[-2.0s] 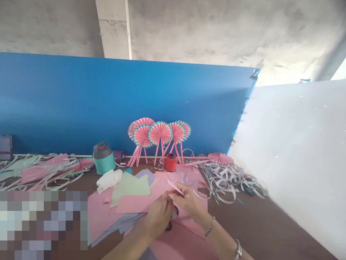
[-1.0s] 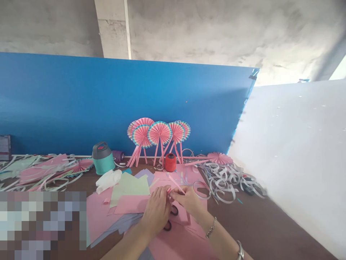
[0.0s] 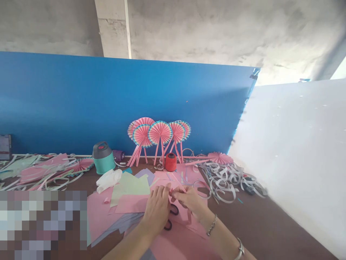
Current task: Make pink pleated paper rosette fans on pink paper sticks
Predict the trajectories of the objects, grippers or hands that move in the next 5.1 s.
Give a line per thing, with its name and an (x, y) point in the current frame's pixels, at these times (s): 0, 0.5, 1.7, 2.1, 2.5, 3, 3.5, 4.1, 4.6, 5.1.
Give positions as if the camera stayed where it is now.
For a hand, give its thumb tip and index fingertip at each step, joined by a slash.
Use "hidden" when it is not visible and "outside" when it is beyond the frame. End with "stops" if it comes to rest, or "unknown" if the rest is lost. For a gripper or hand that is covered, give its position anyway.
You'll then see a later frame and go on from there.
pink pleated paper fan with pastel rim: (169, 191) (170, 190) hidden (154, 186) (158, 187) stops
pink paper stick: (178, 187) (178, 185) (186, 179) (186, 182) (178, 186) (178, 191) (178, 190) (177, 194) (177, 195) (176, 201)
right hand: (173, 195)/(175, 201) (175, 193)/(176, 199) (182, 183)/(185, 188) (184, 178)/(191, 188) (183, 186)/(187, 194) (173, 188)/(175, 196) (173, 188)/(176, 197) (171, 188)/(175, 198) (170, 189)/(173, 199) (168, 191)/(172, 200)

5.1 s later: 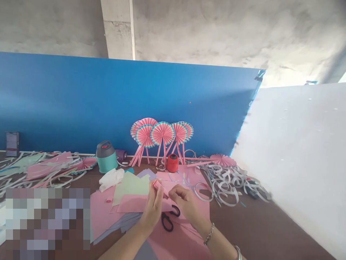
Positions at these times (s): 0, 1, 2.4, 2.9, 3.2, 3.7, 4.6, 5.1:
pink pleated paper fan with pastel rim: (160, 189) (159, 189) (164, 191) (166, 191) (166, 189) (165, 178) (155, 176) (156, 178)
pink paper stick: (178, 202) (176, 211) (178, 229) (183, 222) (185, 211) (184, 196) (173, 198) (163, 209)
left hand: (160, 186)/(163, 189) (157, 184)/(161, 190) (164, 201)/(166, 190) (165, 188)/(164, 187) (166, 187)/(165, 189) (161, 185)/(158, 177) (151, 182)/(150, 178) (152, 182)/(153, 179)
right hand: (170, 192)/(174, 201) (166, 197)/(169, 205) (166, 197)/(164, 190) (168, 194)/(171, 197) (170, 195)/(171, 197) (175, 193)/(175, 190) (170, 196)/(171, 203) (162, 212)/(162, 216)

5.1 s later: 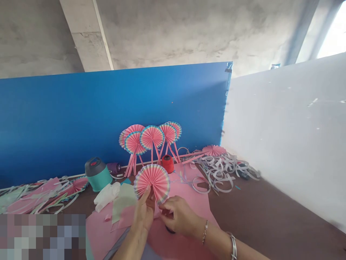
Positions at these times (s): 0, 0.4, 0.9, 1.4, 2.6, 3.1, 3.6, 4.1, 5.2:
pink pleated paper fan with pastel rim: (152, 183) (150, 181) (160, 179) (164, 184) stops
pink paper stick: (164, 213) (168, 205) (187, 186) stops
pink rectangular paper sheet: (132, 215) (132, 215) (132, 215) (132, 215) (169, 203) (196, 172) (187, 201) (176, 201) (175, 201)
black-handled scissors: (171, 228) (171, 228) (171, 228) (171, 228) (136, 217) (138, 211) stops
left hand: (150, 189)/(149, 185) (149, 187)/(146, 185) (148, 185)/(146, 186) (152, 189)/(149, 184) (159, 205)/(164, 202) (163, 201)/(165, 190) (147, 187)/(147, 185) (163, 194)/(164, 189) (162, 210)/(164, 215)
right hand: (163, 216)/(164, 220) (165, 202)/(166, 205) (182, 185)/(178, 188) (181, 188)/(177, 184) (182, 181)/(182, 185) (183, 177)/(184, 179) (179, 182)/(180, 186) (189, 187)/(186, 187) (193, 204)/(188, 204)

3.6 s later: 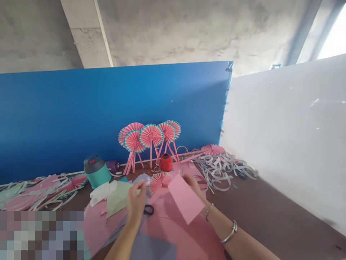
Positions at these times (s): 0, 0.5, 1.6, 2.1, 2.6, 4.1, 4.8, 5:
pink rectangular paper sheet: (185, 199) (174, 199) stops
left hand: (146, 184)/(146, 183) (162, 192)/(163, 187) (161, 207)/(162, 213) (158, 205)/(160, 208) (159, 207)/(160, 210) (152, 212)/(167, 206) (156, 215)/(162, 218) (156, 214)/(159, 221)
right hand: (177, 180)/(179, 184) (187, 185)/(185, 185) (191, 202)/(186, 202) (192, 198)/(188, 200) (192, 198)/(191, 202) (193, 199)/(188, 200) (192, 200)/(194, 206) (192, 200)/(192, 205)

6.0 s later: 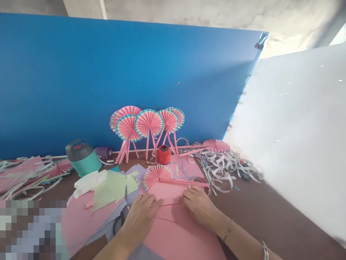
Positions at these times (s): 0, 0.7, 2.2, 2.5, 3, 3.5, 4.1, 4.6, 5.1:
left hand: (152, 207)/(162, 204) (150, 203)/(157, 206) (143, 211)/(152, 211) (143, 212)/(152, 210) (141, 217)/(158, 201) (144, 215)/(156, 205) (145, 222)/(161, 204) (149, 216)/(162, 206) (146, 207)/(154, 210)
right hand: (187, 202)/(184, 205) (193, 202)/(182, 201) (188, 202)/(187, 206) (191, 202)/(188, 207) (195, 200)/(188, 201) (192, 200)/(186, 202) (193, 201)/(187, 205) (190, 206)/(189, 209) (196, 208)/(187, 208)

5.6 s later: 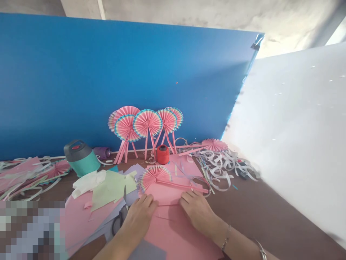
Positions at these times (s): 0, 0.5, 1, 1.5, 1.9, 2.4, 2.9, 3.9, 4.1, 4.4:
left hand: (148, 210)/(157, 208) (146, 204)/(156, 205) (146, 205)/(155, 207) (143, 206)/(155, 206) (145, 203)/(154, 204) (148, 204)/(157, 204) (154, 211)/(159, 213) (148, 207)/(162, 202) (150, 214)/(165, 200) (149, 218)/(161, 203)
right hand: (188, 207)/(183, 209) (192, 205)/(180, 203) (188, 204)/(184, 207) (192, 204)/(182, 203) (192, 201)/(183, 202) (189, 202)/(183, 205) (183, 206)/(181, 208) (184, 204)/(180, 207) (181, 206)/(177, 207) (180, 207)/(180, 211)

